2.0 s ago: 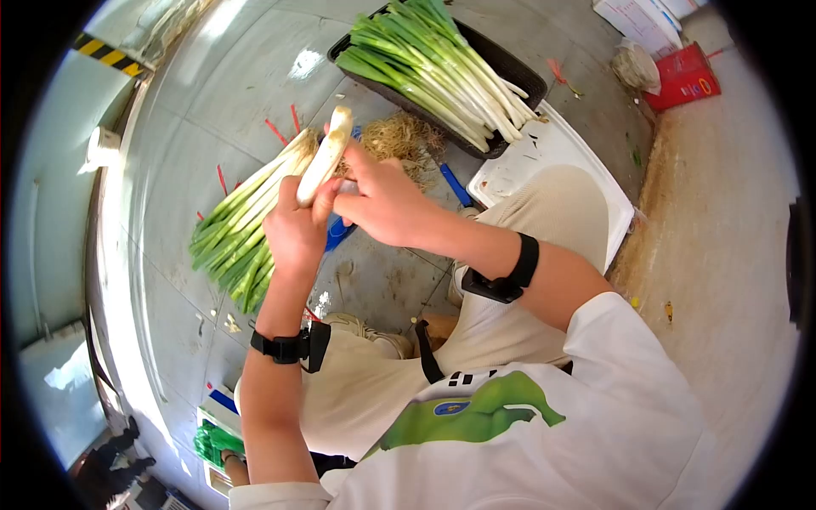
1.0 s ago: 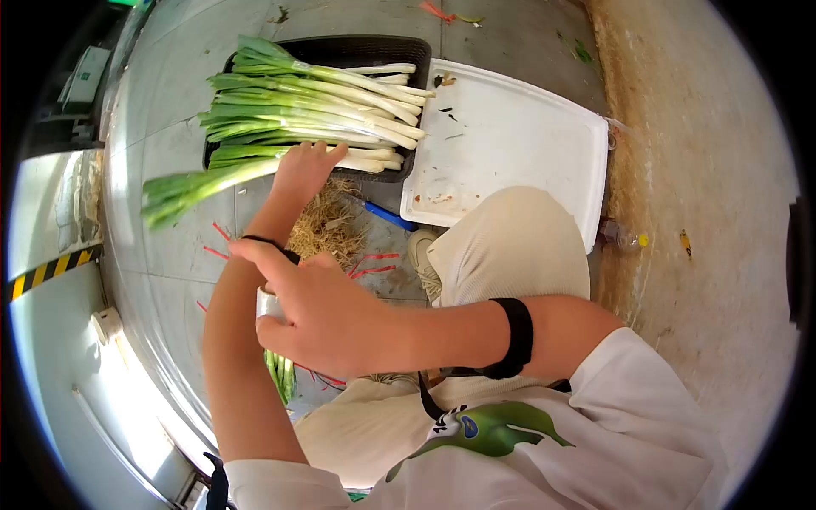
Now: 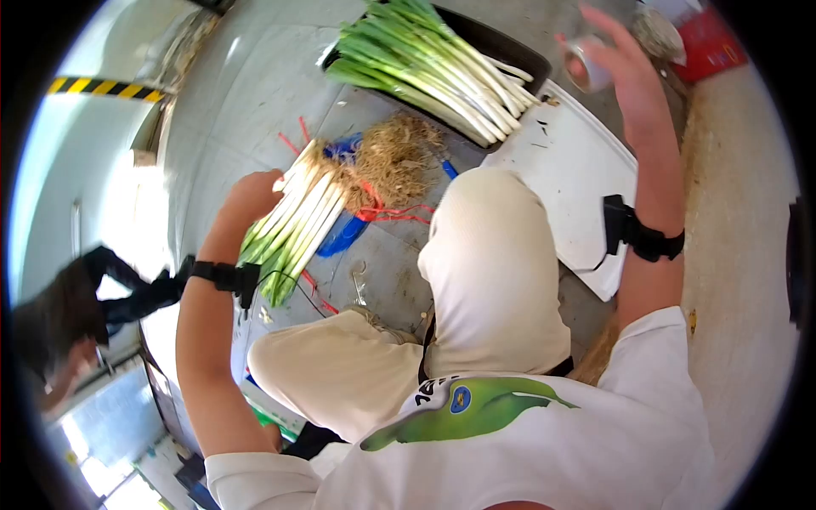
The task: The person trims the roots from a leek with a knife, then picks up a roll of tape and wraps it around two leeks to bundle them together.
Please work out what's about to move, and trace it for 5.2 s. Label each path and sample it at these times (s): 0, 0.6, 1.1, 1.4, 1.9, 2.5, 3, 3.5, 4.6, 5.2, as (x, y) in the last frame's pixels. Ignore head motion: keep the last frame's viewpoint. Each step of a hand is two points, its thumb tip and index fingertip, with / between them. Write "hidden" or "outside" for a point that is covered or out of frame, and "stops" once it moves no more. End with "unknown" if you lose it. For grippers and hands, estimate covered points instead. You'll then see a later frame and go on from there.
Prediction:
roll of clear tape: (588, 64) (547, 135) (529, 164) (564, 192) stops
blue-handled knife: (447, 167) (447, 167) (447, 167) (447, 167) (449, 171) (443, 165) (415, 156) (380, 159) (379, 182) (399, 153)
leek: hidden (317, 246) (317, 246) (317, 246) (326, 236) (304, 241) (302, 226) (316, 222) (319, 216) (325, 227)
left hand: (281, 191)/(279, 178) (292, 255)/(289, 247) (331, 220)/(324, 212) (332, 223)/(325, 215) (335, 215)/(327, 209) (314, 215)/(307, 210) (310, 205)/(301, 205) (336, 197)/(328, 194) (352, 184)/(341, 187) (354, 196)/(345, 186)
right hand: (587, 41)/(577, 16) (567, 203)/(572, 196) (500, 165)/(505, 160) (447, 176)/(457, 168) (444, 173)/(457, 163) (434, 171)/(440, 168) (411, 163)/(414, 161) (375, 169)/(381, 169) (378, 190)/(382, 188) (396, 159)/(414, 155)

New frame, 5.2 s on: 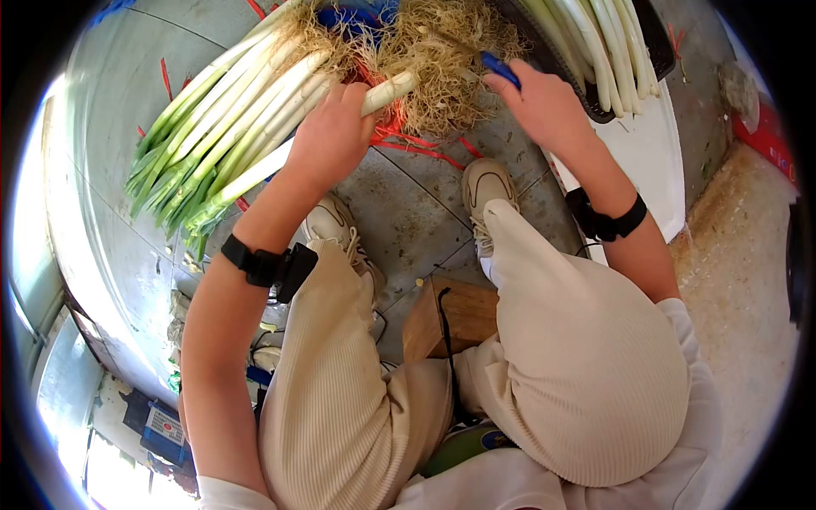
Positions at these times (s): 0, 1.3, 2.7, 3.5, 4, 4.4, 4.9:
blue-handled knife: (495, 66) (516, 88) (528, 116) (518, 111) (519, 100) (515, 100) hidden
leek: (296, 148) (379, 96) (428, 122) (436, 123) (433, 124) (430, 127) (411, 125)
left hand: (380, 112)/(362, 89) (445, 76)/(416, 66) (491, 102)/(461, 102) (504, 100)/(474, 101) (504, 106)/(472, 97) (497, 110)/(466, 98) (471, 100)/(448, 90)
right hand: (491, 76)/(514, 80) (522, 97)/(509, 113) (539, 113)/(527, 147) (529, 109)/(521, 145) (528, 103)/(525, 150) (525, 103)/(526, 148) (503, 90)/(508, 134)

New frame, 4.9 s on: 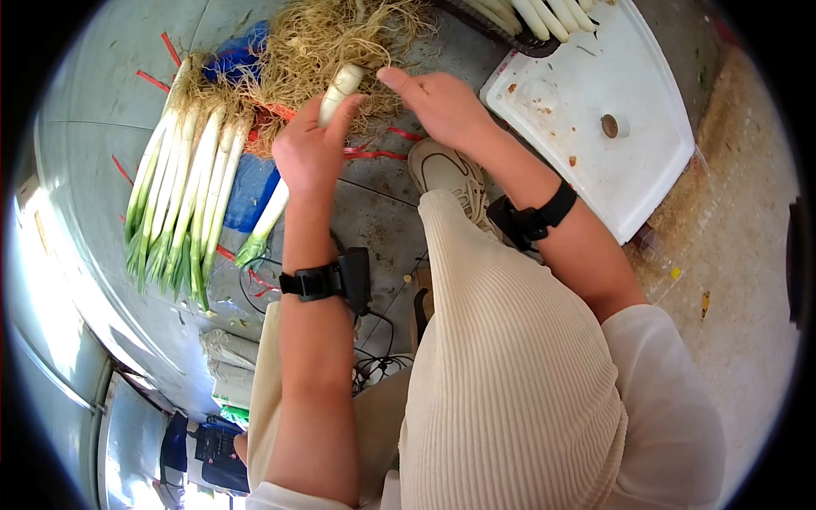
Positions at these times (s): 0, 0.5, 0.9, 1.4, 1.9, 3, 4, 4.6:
blue-handled knife: hidden hidden hidden (415, 57) (399, 51) (414, 42) (420, 51) (414, 72)
leek: (302, 153) (303, 144) (304, 146) (287, 135) (275, 128) (197, 198) (265, 135) (140, 196)
left hand: (357, 97)/(335, 95) (363, 88)/(337, 96) (364, 90)/(344, 86) (345, 78)/(324, 68) (311, 115)/(296, 86) (113, 243)/(164, 148) (302, 102)/(303, 71) (167, 142)/(153, 125)
right hand: (379, 73)/(421, 113) (382, 69)/(432, 106) (378, 70)/(430, 109) (401, 24)/(426, 72) (384, 53)/(400, 58) (385, 46)/(395, 51) (403, 78)/(404, 49) (396, 71)/(398, 82)

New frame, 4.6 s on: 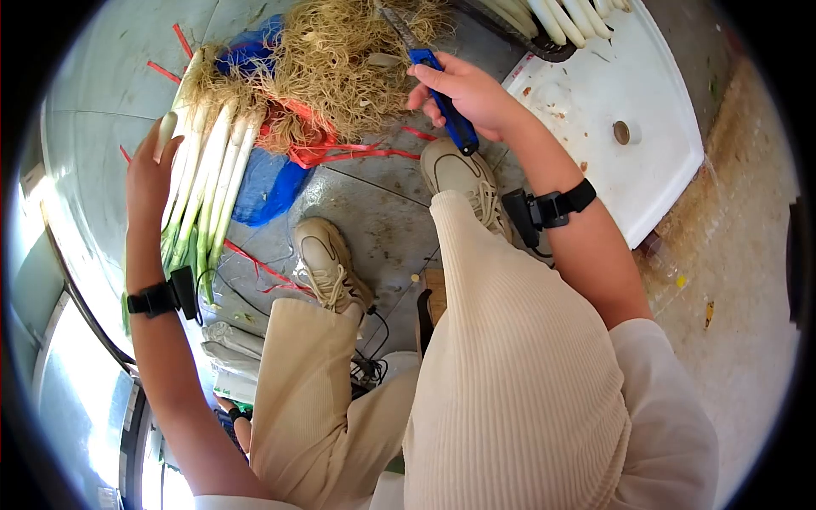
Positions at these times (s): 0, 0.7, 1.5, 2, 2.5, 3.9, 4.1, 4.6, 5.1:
blue-handled knife: (431, 71) (426, 54) (431, 56) (436, 46) (441, 31) (424, 63) (445, 90) (431, 49) (434, 53)
leek: (150, 185) (172, 175) stops
leek: (226, 178) (226, 178) (213, 176) (224, 159) (271, 144) (321, 122) (325, 121) (330, 129) (329, 128)
left hand: (178, 132)/(163, 115) (185, 148)/(169, 133) (237, 124)/(217, 118) (265, 108)/(250, 90) (347, 91)/(326, 63) (381, 64)/(369, 67) (382, 69)/(367, 62) (394, 67)/(375, 61) (398, 65)/(377, 67)
right hand: (414, 69)/(414, 81) (408, 67)/(424, 81) (423, 72)/(418, 63) (420, 64)/(418, 54) (406, 33)/(410, 44) (432, 72)/(450, 111) (407, 82)/(437, 109) (438, 59)/(459, 90) (437, 64)/(456, 91)

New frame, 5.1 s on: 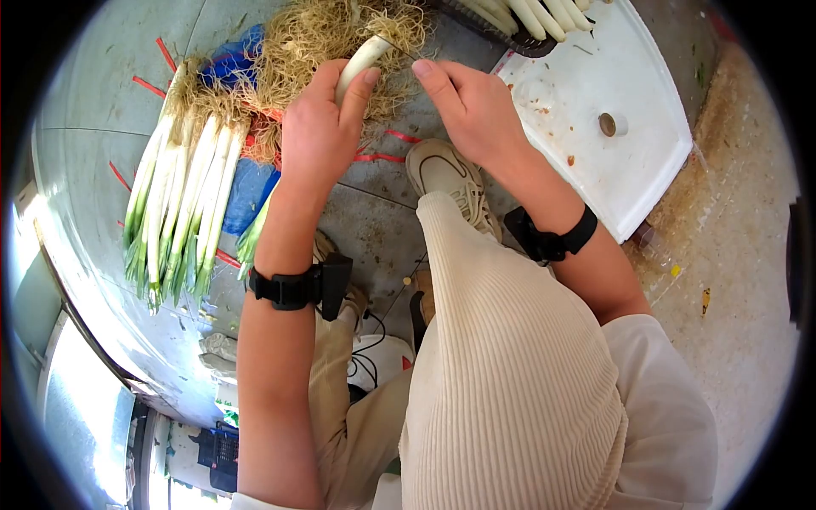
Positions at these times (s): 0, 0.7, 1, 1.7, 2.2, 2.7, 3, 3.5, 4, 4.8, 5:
left hand: (375, 70)/(355, 73) (369, 64)/(354, 68) (366, 62)/(354, 73) (365, 64)/(353, 78) (369, 67)/(353, 78) (370, 66)/(353, 81) (370, 67)/(354, 84) (373, 67)/(356, 82) (373, 67)/(358, 83) (365, 78)/(349, 63) (365, 77)/(348, 56)
right hand: (413, 67)/(435, 93) (419, 64)/(439, 97) (417, 68)/(440, 99) (418, 68)/(437, 98) (421, 65)/(440, 98) (417, 66)/(441, 103) (415, 67)/(439, 103) (416, 66)/(440, 103) (416, 66)/(439, 101) (406, 62)/(430, 102) (404, 61)/(431, 110)

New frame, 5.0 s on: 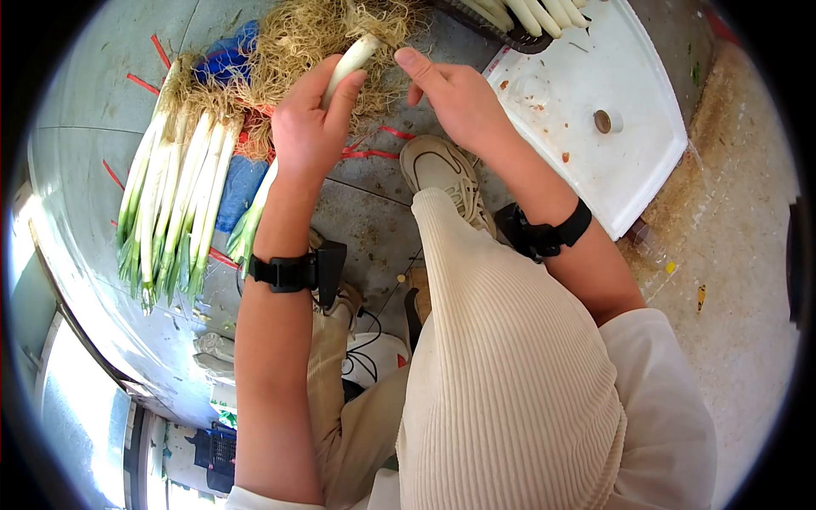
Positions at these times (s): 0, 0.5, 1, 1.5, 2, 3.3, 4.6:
blue-handled knife: (393, 46) (388, 48) (396, 28) (392, 47) (375, 46) (406, 40) (585, 127)
leek: (297, 134) (287, 130) (269, 131) (231, 137) (257, 149) (267, 146) (148, 210)
left hand: (359, 72)/(343, 51) (351, 71)/(337, 57) (326, 76)/(311, 58) (256, 93)/(270, 78) (244, 84)/(297, 135) (292, 144)/(274, 121) (155, 200)/(137, 186)
right hand: (399, 55)/(425, 105) (396, 50)/(433, 100) (395, 27)/(416, 76) (347, 81)/(344, 68) (313, 115)/(303, 76) (339, 89)/(349, 63) (583, 144)/(591, 124)

